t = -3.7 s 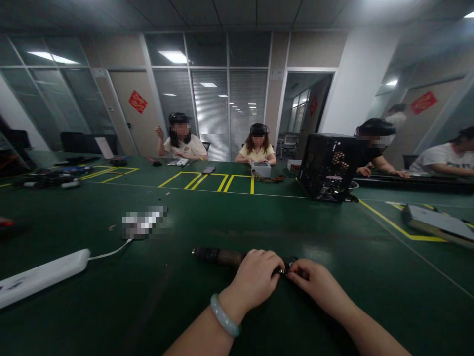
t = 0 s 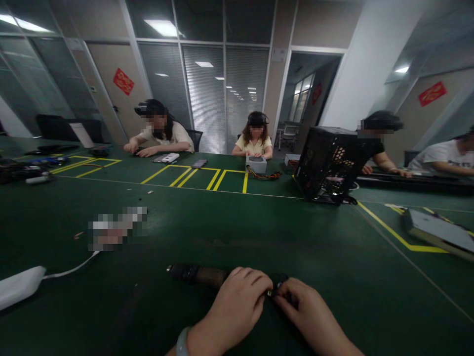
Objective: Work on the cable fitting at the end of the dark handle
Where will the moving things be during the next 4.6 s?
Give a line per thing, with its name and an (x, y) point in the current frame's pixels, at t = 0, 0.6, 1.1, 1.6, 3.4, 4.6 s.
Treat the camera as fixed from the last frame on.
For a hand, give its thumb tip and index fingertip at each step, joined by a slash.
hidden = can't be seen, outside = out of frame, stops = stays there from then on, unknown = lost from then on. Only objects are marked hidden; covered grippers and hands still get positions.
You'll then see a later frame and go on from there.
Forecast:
dark electric screwdriver handle with cable: (227, 280) (226, 286) (219, 285) (217, 286) hidden outside
left hand: (264, 297)/(272, 292) (266, 307)/(273, 299) (262, 305)/(271, 298) (264, 306)/(270, 301) (271, 323)/(277, 311) (272, 320)/(276, 310)

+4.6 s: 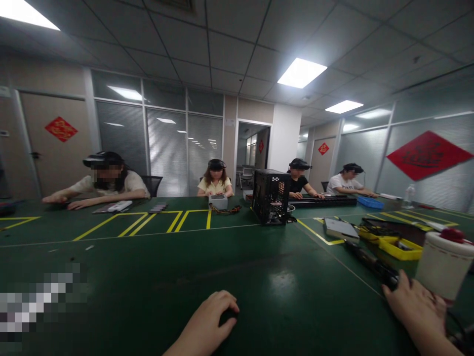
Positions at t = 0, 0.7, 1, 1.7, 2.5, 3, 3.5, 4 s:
dark electric screwdriver handle with cable: (374, 264) (378, 264) (377, 263) (330, 276) (258, 295) (200, 283) (204, 284) (209, 285)
left hand: (235, 321)/(238, 314) (232, 317)/(235, 312) (230, 314)/(233, 309) (233, 310)/(235, 307) (229, 311)/(231, 288) (220, 305)/(222, 274) (232, 295)/(232, 271) (244, 290)/(243, 273)
right hand: (385, 281)/(398, 271) (386, 272)/(407, 280) (385, 268)/(406, 278) unknown

